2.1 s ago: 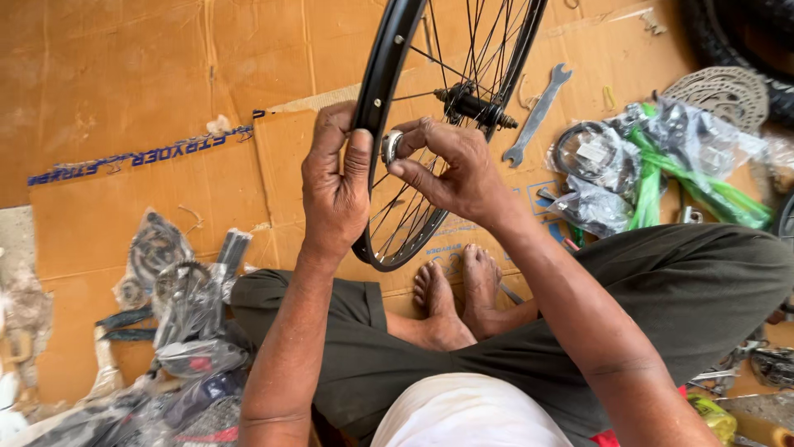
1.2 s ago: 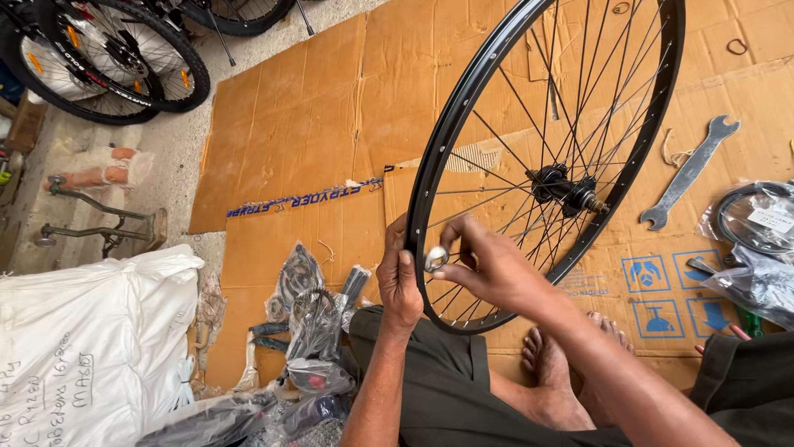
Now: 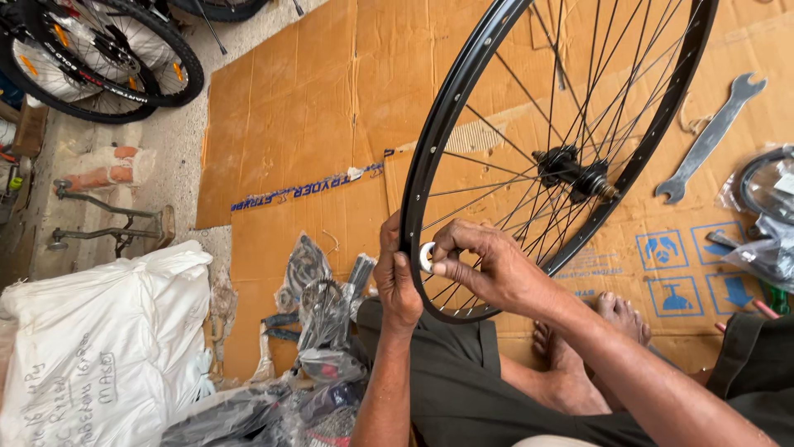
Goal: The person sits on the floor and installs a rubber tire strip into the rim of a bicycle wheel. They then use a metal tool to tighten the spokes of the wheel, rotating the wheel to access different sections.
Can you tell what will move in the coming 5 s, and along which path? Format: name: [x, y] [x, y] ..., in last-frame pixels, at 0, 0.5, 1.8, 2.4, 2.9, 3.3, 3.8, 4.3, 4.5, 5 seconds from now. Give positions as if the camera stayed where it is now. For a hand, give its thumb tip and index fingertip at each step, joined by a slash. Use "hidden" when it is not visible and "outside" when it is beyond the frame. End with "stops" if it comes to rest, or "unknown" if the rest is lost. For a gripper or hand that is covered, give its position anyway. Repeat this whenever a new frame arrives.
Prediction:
black spoked bicycle wheel: [572, 173] [572, 165] [587, 180] [588, 186] [577, 188] [563, 182] [567, 184] [576, 181] [575, 183] [599, 179]
round silver spoke wrench: [428, 257] [435, 250] [431, 265] [433, 266] [435, 262] [434, 262] [425, 267] [430, 267] [430, 268] [450, 242]
left hand: [397, 252]/[415, 220] [402, 254]/[416, 240] [406, 263]/[416, 236] [413, 263]/[423, 232] [412, 255]/[426, 230] [404, 254]/[407, 222] [398, 263]/[413, 240] [404, 262]/[417, 235] [405, 264]/[419, 237] [426, 235]/[434, 203]
right hand: [436, 277]/[443, 253] [433, 277]/[446, 259] [440, 284]/[430, 254] [440, 274]/[430, 239] [450, 289]/[432, 246] [438, 270]/[428, 236] [425, 281]/[424, 256] [439, 276]/[428, 243] [438, 288]/[429, 252] [455, 251]/[465, 236]

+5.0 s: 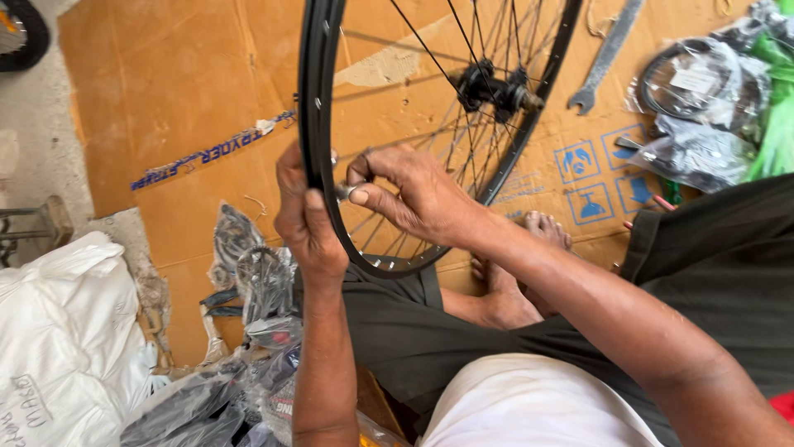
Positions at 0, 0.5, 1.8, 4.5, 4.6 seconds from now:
black spoked bicycle wheel: [493, 91] [501, 56] outside outside outside
round silver spoke wrench: [346, 192] [549, 170] hidden hidden hidden
left hand: [310, 191]/[319, 150] [309, 105]/[342, 80] outside outside outside
right hand: [354, 202]/[362, 182] [542, 174]/[545, 171] [507, 181]/[497, 194] [547, 149]/[539, 159] [559, 138]/[549, 148]

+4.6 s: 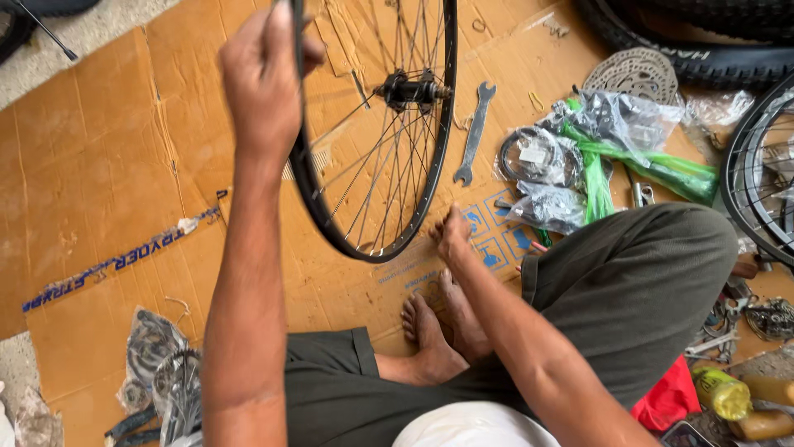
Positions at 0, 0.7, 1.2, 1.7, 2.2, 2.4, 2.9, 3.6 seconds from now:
black spoked bicycle wheel: [407, 91] [380, 182] [339, 212] [335, 196] [358, 179] [366, 192] [367, 208] [354, 208]
left hand: [277, 16]/[305, 37] [206, 310]/[246, 308] [129, 348]/[170, 350] [83, 391]/[152, 381] [126, 363]/[169, 366] [157, 342]/[197, 346] [154, 345]/[206, 350] [147, 355]/[199, 353]
right hand: [453, 207]/[447, 215] [442, 181]/[445, 182] [429, 188]/[429, 192] [428, 178]/[421, 179] [437, 163]/[434, 161] [439, 168]/[441, 162] [437, 167]/[436, 170] [443, 118]/[437, 123]

